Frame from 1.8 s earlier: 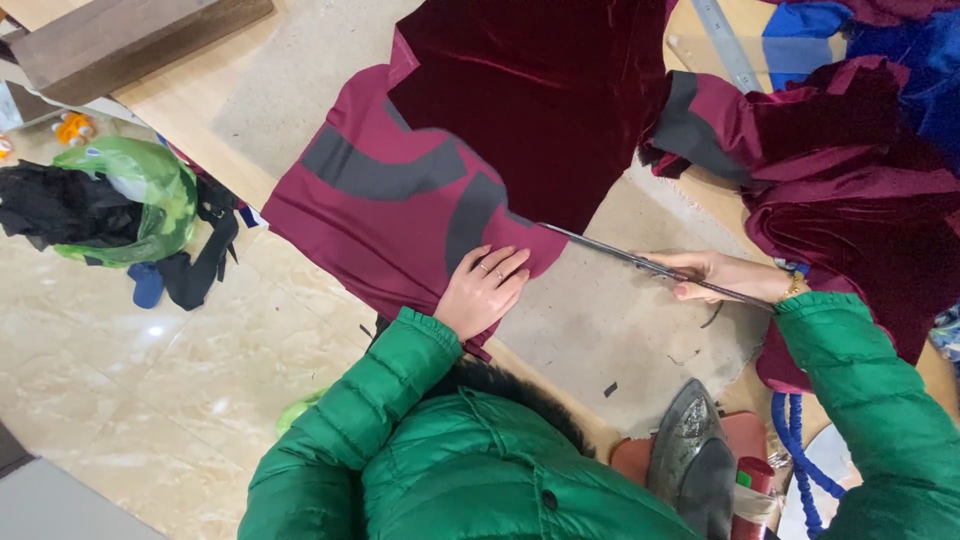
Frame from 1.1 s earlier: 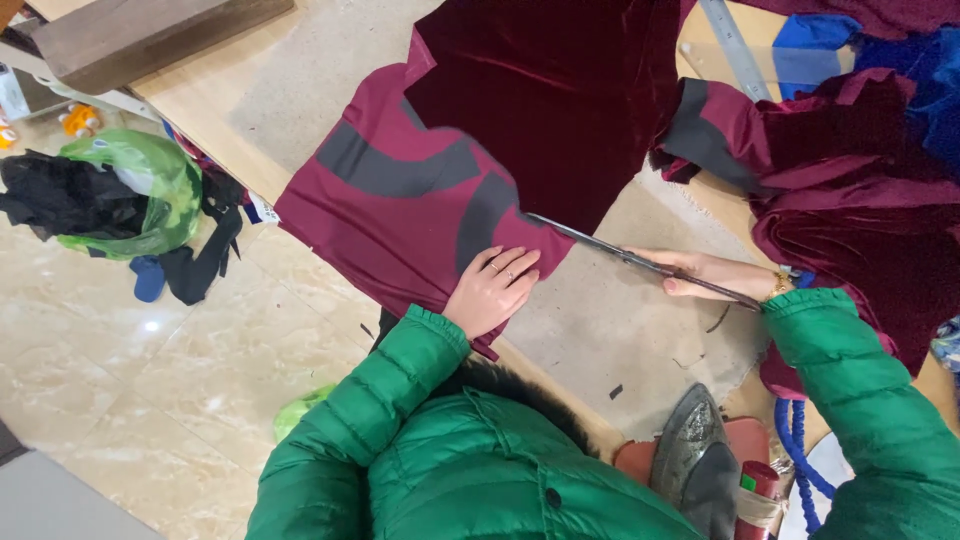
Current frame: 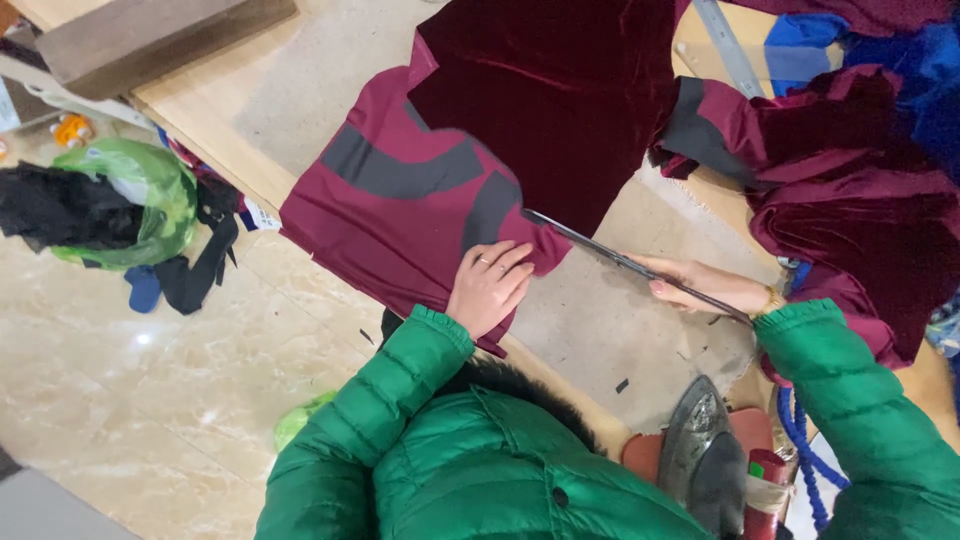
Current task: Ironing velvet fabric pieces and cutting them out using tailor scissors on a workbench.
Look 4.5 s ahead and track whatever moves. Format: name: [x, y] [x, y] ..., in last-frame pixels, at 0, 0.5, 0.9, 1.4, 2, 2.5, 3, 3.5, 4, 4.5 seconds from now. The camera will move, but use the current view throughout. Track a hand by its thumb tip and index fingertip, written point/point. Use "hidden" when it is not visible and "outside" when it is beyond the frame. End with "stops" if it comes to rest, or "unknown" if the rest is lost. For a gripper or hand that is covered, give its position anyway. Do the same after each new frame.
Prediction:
large tailor scissors: [633, 266] [594, 334] [540, 321] [536, 323] [539, 314] [548, 312] [560, 303] [570, 294] [576, 282] [585, 289]
left hand: [529, 275]/[532, 266] [472, 257]/[467, 256] [474, 252]/[501, 220] [497, 252]/[500, 230] [498, 253]/[501, 229] [497, 253]/[500, 230] [497, 253]/[499, 229] [497, 253]/[498, 228] [497, 253]/[498, 229] [505, 261]/[499, 220]
right hand: [652, 287]/[623, 261] [615, 338]/[572, 325] [549, 331]/[516, 314] [539, 329]/[524, 300] [544, 325]/[536, 295] [552, 318]/[544, 293] [564, 311]/[556, 283] [575, 304]/[568, 276] [579, 293]/[569, 264] [606, 291]/[570, 272]

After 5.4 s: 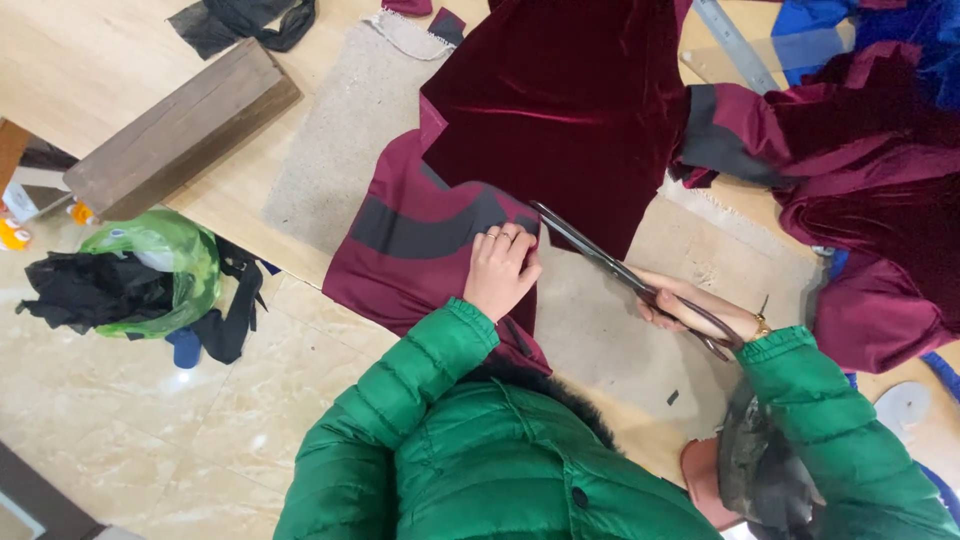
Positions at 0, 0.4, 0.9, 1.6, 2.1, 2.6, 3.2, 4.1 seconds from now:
large tailor scissors: [633, 280] [629, 270] [628, 267] [615, 252] [613, 247] [602, 233] [603, 226] [607, 212]
left hand: [531, 253]/[530, 247] [531, 254]/[531, 247] [524, 255]/[524, 250] [524, 256]/[523, 252] [521, 260]/[519, 256] [518, 262]/[515, 258] [512, 264]/[510, 261] [512, 265]/[508, 262]
right hand: [658, 289]/[614, 267] [647, 286]/[612, 255] [653, 287]/[619, 258] [626, 268]/[600, 239] [633, 265]/[598, 240] [617, 251]/[590, 223] [623, 233]/[584, 219] [624, 233]/[592, 204]

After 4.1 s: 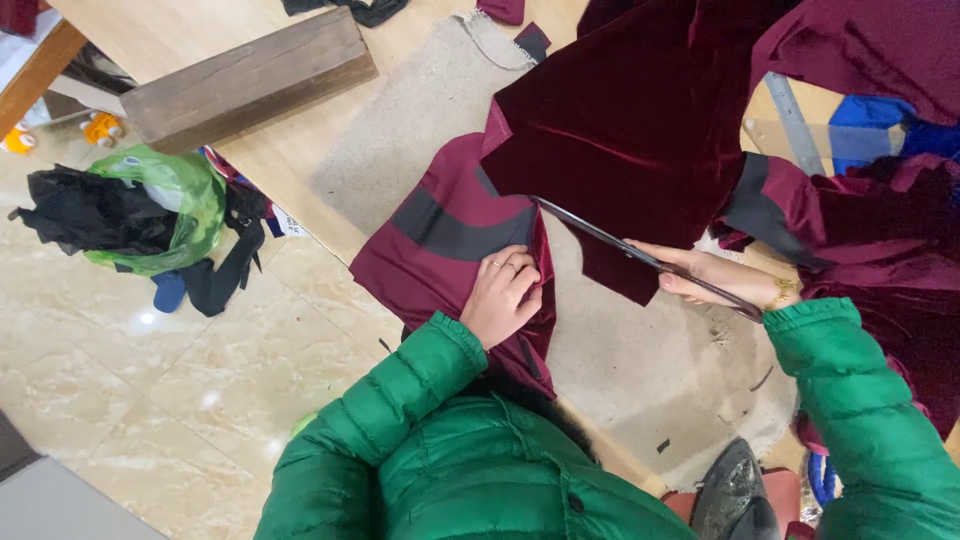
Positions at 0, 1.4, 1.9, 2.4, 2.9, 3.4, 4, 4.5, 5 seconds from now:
large tailor scissors: [645, 256] [632, 219] [629, 234] [595, 307] [558, 294] [554, 282] [547, 275] [555, 320] [518, 383]
burgundy velvet offcut with grey interfacing: [461, 252] [459, 255] [454, 256] [453, 262] [450, 267] [450, 268] [454, 265] [441, 258] [401, 212]
left hand: [539, 287]/[536, 283] [538, 284]/[538, 280] [521, 294]/[517, 292] [482, 305]/[470, 305] [475, 310]/[463, 308] [475, 312]/[463, 308] [475, 313]/[465, 308] [452, 297]/[448, 291] [370, 123]/[371, 121]
right hand: [659, 281]/[629, 245] [648, 246]/[615, 210] [653, 267]/[619, 223] [621, 310]/[571, 286] [571, 304]/[543, 273] [564, 295]/[549, 263] [554, 285]/[539, 255] [564, 336]/[549, 296] [541, 424]/[493, 421]

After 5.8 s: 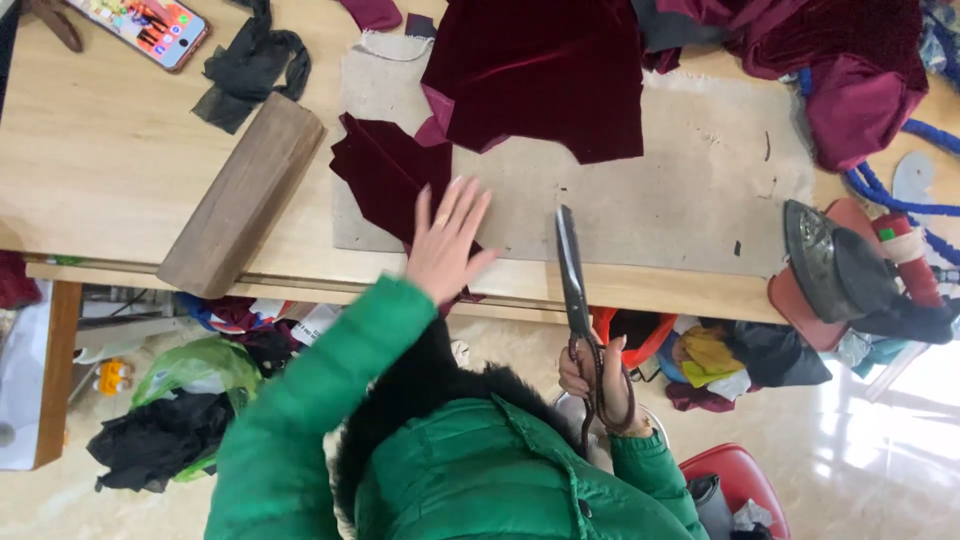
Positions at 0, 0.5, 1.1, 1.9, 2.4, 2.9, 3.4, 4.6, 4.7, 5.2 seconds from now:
large tailor scissors: [581, 322] [567, 337] [486, 269] [426, 251] [403, 197] [401, 187] [404, 201] [401, 185] [401, 177] [398, 165]
left hand: [503, 249]/[487, 188] [563, 186]/[592, 134] [478, 225]/[491, 185] [454, 152]/[476, 137] [451, 148]/[472, 133] [451, 147]/[469, 132] [460, 147]/[466, 126] [465, 136]/[463, 126] [466, 135]/[464, 125] [468, 133]/[472, 127]
right hand: [618, 338]/[573, 362] [599, 366]/[544, 347] [528, 297]/[452, 314] [437, 264]/[426, 251] [408, 197]/[416, 194] [392, 186]/[407, 185] [400, 203]/[407, 200] [398, 183]/[408, 183] [396, 175]/[409, 177] [388, 157]/[407, 164]

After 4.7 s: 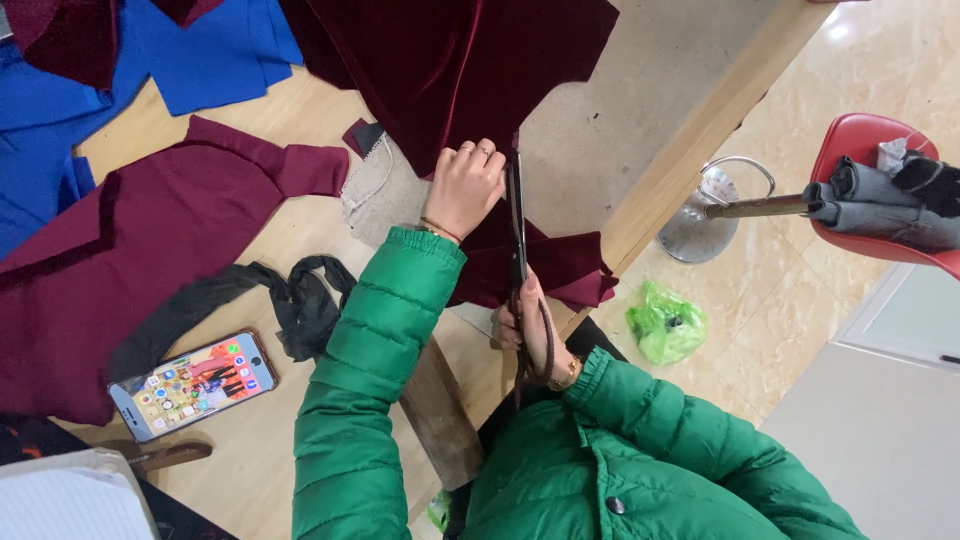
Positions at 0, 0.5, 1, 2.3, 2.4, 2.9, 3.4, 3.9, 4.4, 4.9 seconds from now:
large tailor scissors: [521, 267] [509, 261] [504, 262] [495, 252] [501, 251] [634, 226] [742, 152] [796, 38] [733, 3] outside
large burgundy velvet garment panel: [462, 67] [462, 67] [462, 67] [462, 67] [462, 67] [462, 67] [462, 67] [451, 47] [457, 34] [459, 57]
left hand: [501, 173]/[493, 169] [500, 170]/[498, 162] [500, 168]/[497, 161] [499, 167]/[499, 161] [499, 168]/[499, 160] [527, 187]/[525, 132] [559, 167]/[545, 104] [582, 31]/[566, 15] outside [474, 212]/[453, 215]
right hand: [531, 274]/[512, 255] [510, 271]/[502, 249] [509, 273]/[497, 256] [491, 256]/[491, 241] [501, 254]/[498, 239] [644, 237]/[590, 267] [738, 171]/[726, 142] [788, 71]/[768, 36] [726, 52]/outside [684, 15]/outside

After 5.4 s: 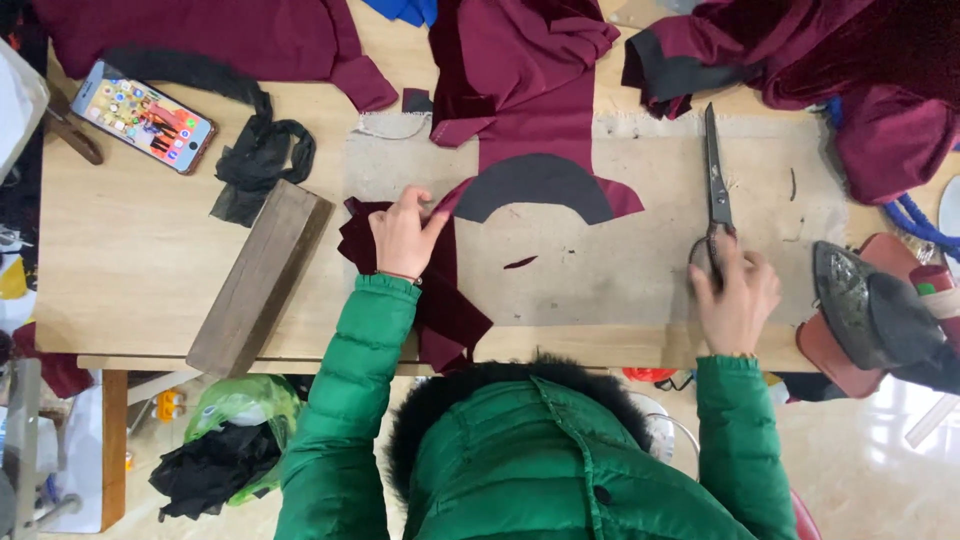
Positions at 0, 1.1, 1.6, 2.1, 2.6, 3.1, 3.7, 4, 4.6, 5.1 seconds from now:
large tailor scissors: [718, 202] [556, 279] [517, 256] [698, 189] [741, 199] [747, 190] stops
large burgundy velvet garment panel: [528, 108] [519, 97] [519, 97] [525, 93] [534, 71] [546, 69] [533, 67] [533, 75] stops
left hand: [444, 215]/[426, 201] [453, 246]/[447, 234] [448, 248]/[443, 240] [463, 196]/[437, 182] [624, 191]/[612, 165] [567, 195]/[572, 158] [566, 209]/[575, 165] [564, 206]/[575, 164] [562, 191]/[562, 190] [544, 197]/[553, 183]
right hand: [696, 269]/[728, 237] [583, 278]/[549, 298] [533, 265]/[510, 261] [672, 232]/[708, 205] [719, 241]/[756, 214] [653, 193]/[656, 177] [571, 114]/[574, 105] [614, 124]/[613, 103] [611, 206]/[611, 196] [610, 215]/[610, 206]

